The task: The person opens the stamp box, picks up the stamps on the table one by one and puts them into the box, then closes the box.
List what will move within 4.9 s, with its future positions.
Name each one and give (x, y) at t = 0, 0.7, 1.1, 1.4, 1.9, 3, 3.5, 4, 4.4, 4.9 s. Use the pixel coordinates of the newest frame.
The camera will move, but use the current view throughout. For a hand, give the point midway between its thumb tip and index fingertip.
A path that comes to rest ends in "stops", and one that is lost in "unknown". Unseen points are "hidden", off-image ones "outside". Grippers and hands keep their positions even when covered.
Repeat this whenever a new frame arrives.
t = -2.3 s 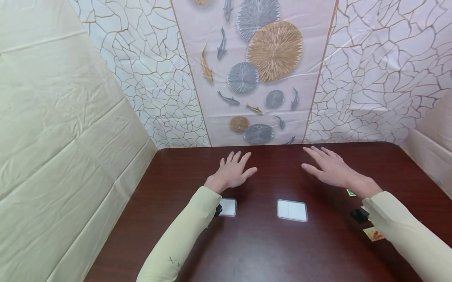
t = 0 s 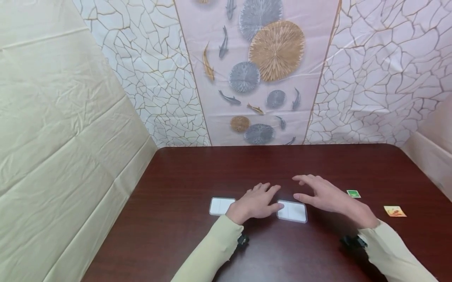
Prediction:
clear plastic stamp box lid: (292, 211) (292, 211) (292, 211) (292, 211) (292, 211) (292, 212) (293, 210) (293, 210) (294, 208) (297, 202)
left hand: (286, 195) (287, 206) (287, 208) stops
right hand: (297, 187) (296, 201) (295, 206) (293, 211) (292, 212) (293, 211) (293, 211) (296, 211) (299, 208) (300, 203)

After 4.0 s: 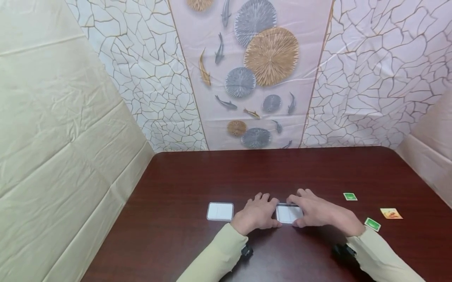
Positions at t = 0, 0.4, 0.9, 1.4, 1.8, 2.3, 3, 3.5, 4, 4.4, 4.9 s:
clear plastic stamp box lid: (290, 213) (291, 211) (294, 205) (291, 201) (290, 198) (288, 193) stops
right hand: (293, 214) (296, 212) (297, 206) (293, 202) (292, 198) (291, 193) (287, 192) (288, 191) (287, 194) stops

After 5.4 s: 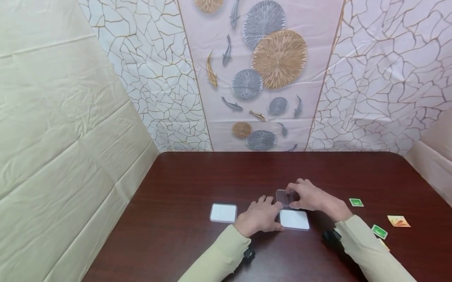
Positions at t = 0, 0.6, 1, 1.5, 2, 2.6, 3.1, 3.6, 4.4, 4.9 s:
left hand: (286, 217) (287, 219) (284, 217) (277, 215) (267, 213) (255, 214) (238, 208) (225, 210) (223, 211) (222, 212)
right hand: (291, 200) (289, 196) (287, 195) (280, 193) (273, 195) (262, 199) (254, 203) (248, 205) (235, 209) (232, 211)

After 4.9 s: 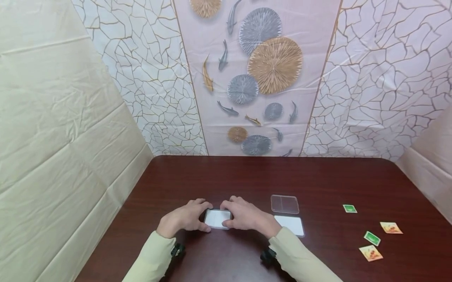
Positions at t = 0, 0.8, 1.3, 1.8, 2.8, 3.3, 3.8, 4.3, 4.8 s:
clear plastic stamp box lid: (218, 219) (218, 218) (217, 218) (218, 218) (217, 218) (218, 218) (219, 217) (221, 215) (226, 207)

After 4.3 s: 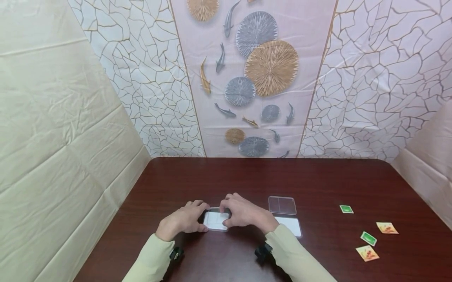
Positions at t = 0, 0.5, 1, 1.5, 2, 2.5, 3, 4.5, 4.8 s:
clear plastic stamp box lid: (218, 216) (224, 209) (224, 205) (223, 200) (222, 201) stops
right hand: (228, 218) (231, 211) (231, 208) stops

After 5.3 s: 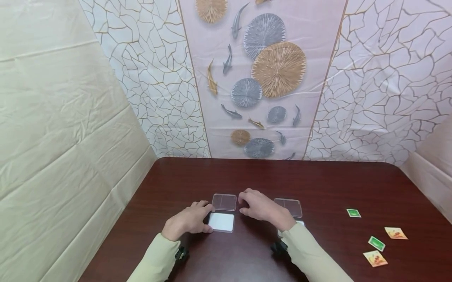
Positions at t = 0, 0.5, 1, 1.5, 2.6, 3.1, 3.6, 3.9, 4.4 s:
right hand: (245, 207) (252, 209) (267, 210) (279, 211) (319, 213) (331, 213) (343, 209) (348, 208) (352, 209)

